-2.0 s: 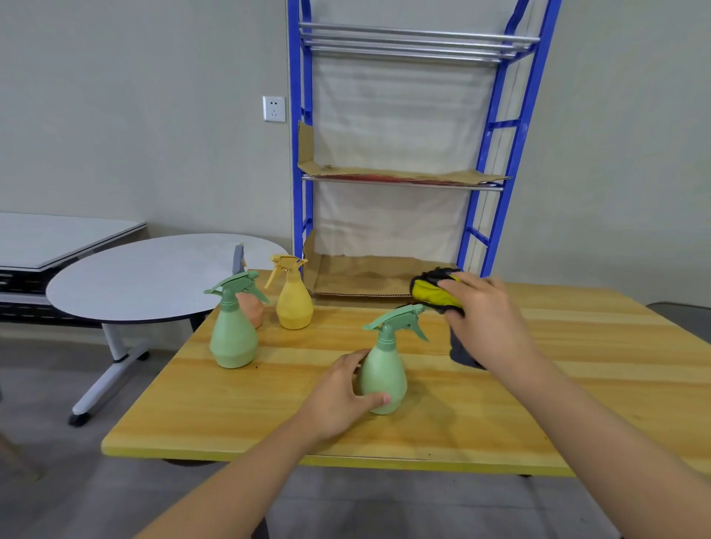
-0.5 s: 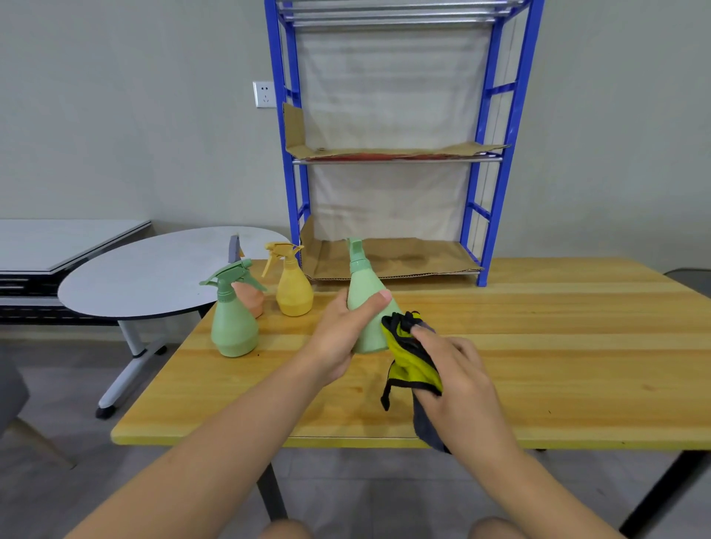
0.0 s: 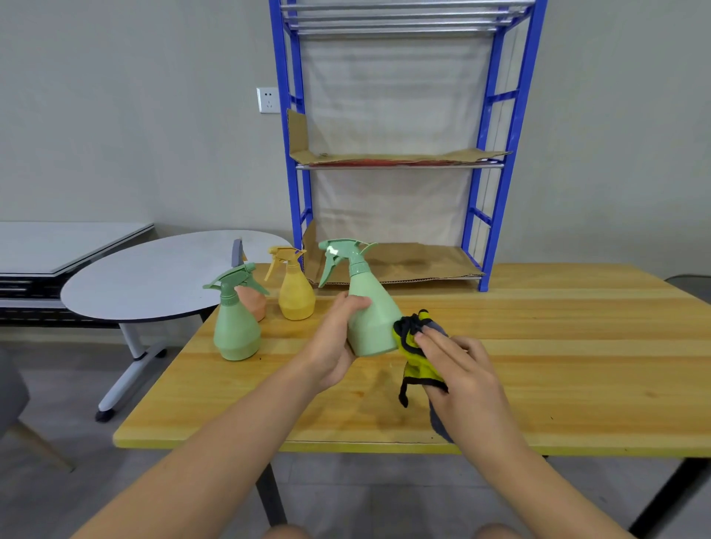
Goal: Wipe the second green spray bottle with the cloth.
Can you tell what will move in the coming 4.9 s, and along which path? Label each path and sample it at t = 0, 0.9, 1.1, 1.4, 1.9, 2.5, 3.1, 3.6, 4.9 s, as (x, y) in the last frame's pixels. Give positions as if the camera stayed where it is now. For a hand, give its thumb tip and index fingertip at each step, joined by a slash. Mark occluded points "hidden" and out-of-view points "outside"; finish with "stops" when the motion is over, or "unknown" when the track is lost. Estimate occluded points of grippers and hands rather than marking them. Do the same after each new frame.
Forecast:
green spray bottle: (370, 307) (370, 306) (368, 306) (372, 304) (374, 303) (366, 306) (374, 314) (373, 307) (361, 332)
yellow and gray cloth: (423, 365) (422, 366) (416, 367) (426, 364) (429, 363) (419, 363) (410, 361) (400, 378) (567, 377)
left hand: (376, 302)/(373, 296) (378, 311)/(377, 304) (387, 311)/(373, 305) (377, 301)/(368, 302) (381, 301)/(372, 300) (395, 302)/(373, 298) (367, 291)/(378, 306) (362, 286)/(372, 299) (379, 340)/(348, 313)
right hand: (434, 391)/(421, 336) (431, 393)/(416, 337) (421, 400)/(407, 344) (432, 391)/(422, 334) (429, 397)/(419, 336) (424, 398)/(411, 343) (415, 384)/(403, 339) (410, 405)/(393, 361) (559, 366)/(566, 337)

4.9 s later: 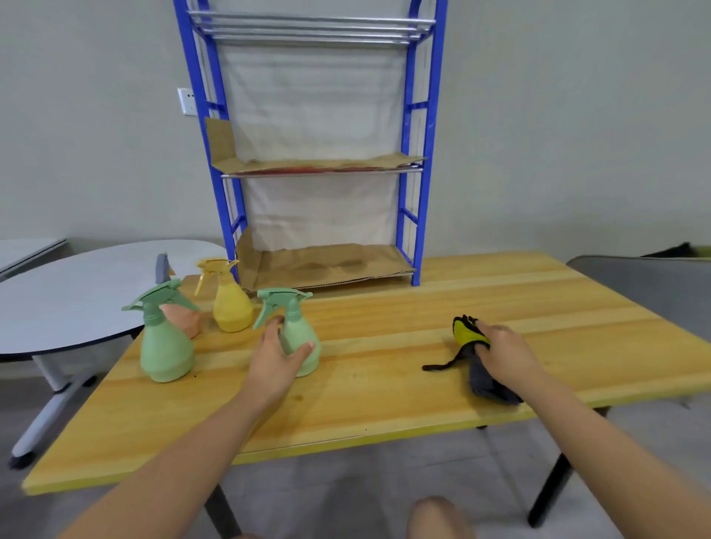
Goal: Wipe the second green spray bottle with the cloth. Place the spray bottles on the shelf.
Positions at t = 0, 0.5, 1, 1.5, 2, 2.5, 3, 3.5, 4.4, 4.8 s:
green spray bottle: (298, 338) (325, 333) (325, 333) (325, 333) (325, 333) (325, 333) (325, 333) (325, 333) (311, 328) (327, 212)
green spray bottle: (164, 341) (164, 341) (164, 341) (164, 341) (164, 341) (164, 341) (164, 341) (164, 341) (169, 344) (244, 233)
yellow and gray cloth: (479, 358) (487, 359) (493, 352) (529, 336) (534, 360) (523, 360) (513, 365) (540, 365) stops
left hand: (316, 344)/(285, 320) (344, 350)/(314, 333) (475, 373)/(474, 316) (505, 340)/(506, 319) (514, 371)/(504, 339) (468, 340)/(468, 336) (466, 335)/(454, 323) (342, 304)/(341, 298) (160, 302)/(165, 300) (233, 167)/(230, 170)
right hand: (476, 348)/(481, 322) (482, 352)/(502, 344) (503, 358)/(490, 327) (526, 333)/(523, 314) (531, 358)/(533, 345) (532, 362)/(526, 349) (521, 356)/(522, 343) (367, 304)/(367, 293) (308, 294)/(308, 291) (325, 162)/(336, 169)

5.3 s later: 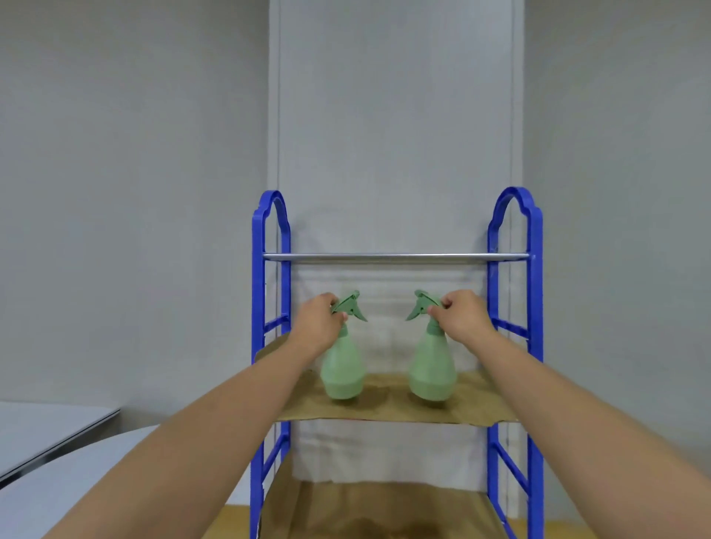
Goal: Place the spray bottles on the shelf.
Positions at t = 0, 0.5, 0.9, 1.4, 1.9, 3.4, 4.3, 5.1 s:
yellow spray bottle: outside outside outside outside outside (428, 512) (427, 508) (424, 502)
pink spray bottle: outside outside outside outside outside (358, 510) (357, 508) (359, 498)
left hand: (343, 312)/(338, 309) (362, 388)/(326, 341) (352, 397)/(332, 369) (185, 498)/(194, 491) outside (374, 537)/(348, 497) outside/(341, 503) (376, 538)/(338, 494)
right hand: (431, 308)/(444, 320) (426, 377)/(450, 350) (430, 375)/(449, 373) (290, 492)/(289, 500) outside (421, 490)/(444, 459) outside/(439, 500) (416, 537)/(435, 499)

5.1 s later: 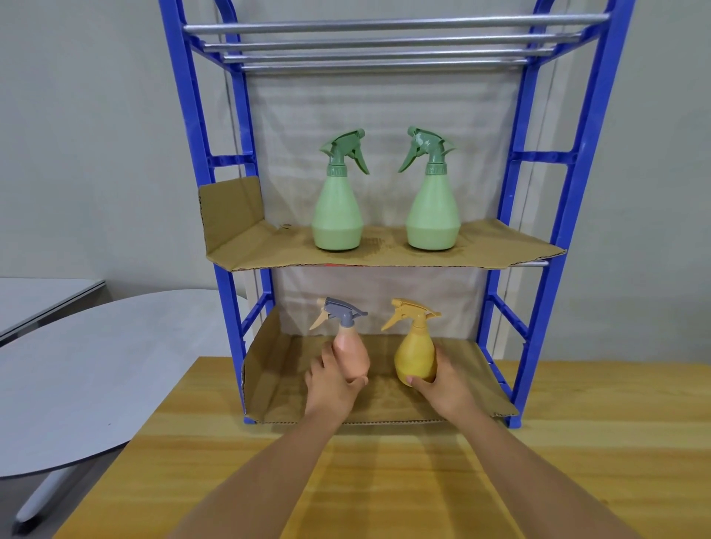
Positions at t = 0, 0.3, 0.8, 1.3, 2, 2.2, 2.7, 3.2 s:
left hand: (365, 379)/(326, 345) (350, 370)/(337, 350) (352, 215)/(344, 207) (347, 230)/(325, 203) (365, 229)/(324, 205) (359, 240)/(324, 211) (374, 233)/(327, 204) (372, 235)/(327, 203)
right hand: (405, 378)/(427, 346) (427, 361)/(437, 352) (441, 225)/(442, 238) (405, 220)/(448, 200) (418, 233)/(449, 196) stops

